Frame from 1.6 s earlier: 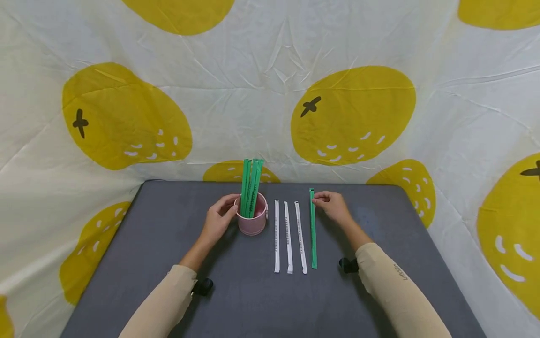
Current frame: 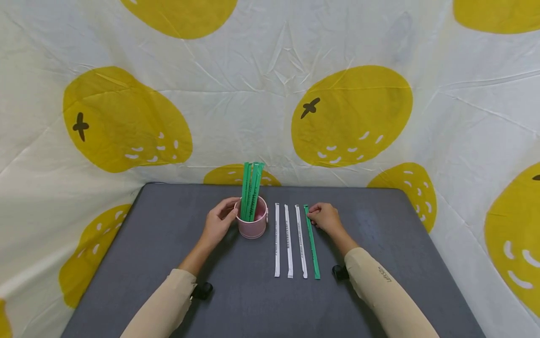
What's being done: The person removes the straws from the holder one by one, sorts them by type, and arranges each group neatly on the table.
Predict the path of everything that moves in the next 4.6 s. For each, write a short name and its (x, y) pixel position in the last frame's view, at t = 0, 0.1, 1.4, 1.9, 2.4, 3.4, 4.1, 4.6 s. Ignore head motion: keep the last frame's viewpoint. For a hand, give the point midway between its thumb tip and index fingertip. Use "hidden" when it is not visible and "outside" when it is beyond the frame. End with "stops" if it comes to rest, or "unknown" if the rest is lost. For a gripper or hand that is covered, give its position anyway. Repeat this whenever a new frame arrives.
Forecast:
green wrapped straw: (312, 241) (312, 241) (309, 257) stops
right hand: (315, 215) (315, 215) (296, 195) (278, 190) (267, 186) (261, 185) (261, 187) (265, 177)

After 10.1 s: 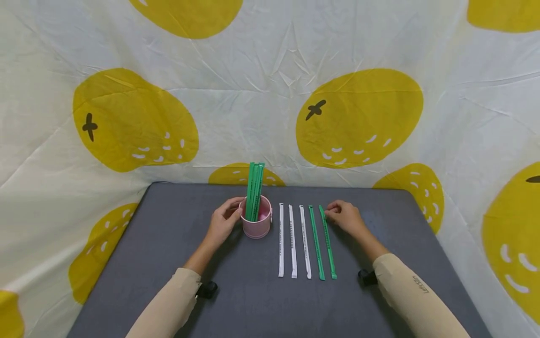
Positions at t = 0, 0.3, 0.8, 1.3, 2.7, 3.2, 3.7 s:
green wrapped straw: hidden hidden hidden hidden (262, 190) (269, 185) (283, 178)
right hand: (333, 211) (326, 201) (300, 188) (275, 181) (270, 174) (278, 163) (296, 153)

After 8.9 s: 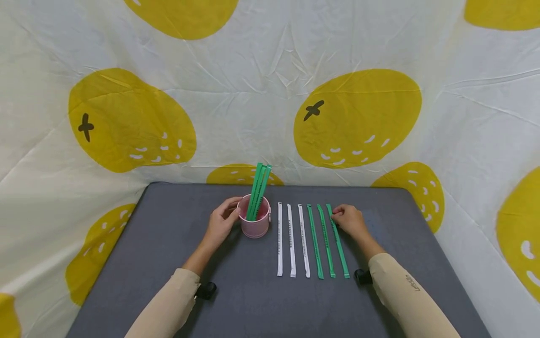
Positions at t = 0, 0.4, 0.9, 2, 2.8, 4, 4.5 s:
green wrapped straw: (338, 240) (338, 246) (332, 229) stops
green wrapped straw: hidden hidden hidden hidden (262, 192) (265, 190) (274, 184)
right hand: (339, 216) (340, 217) (341, 216) (299, 192) (271, 185) (274, 180) (282, 171)

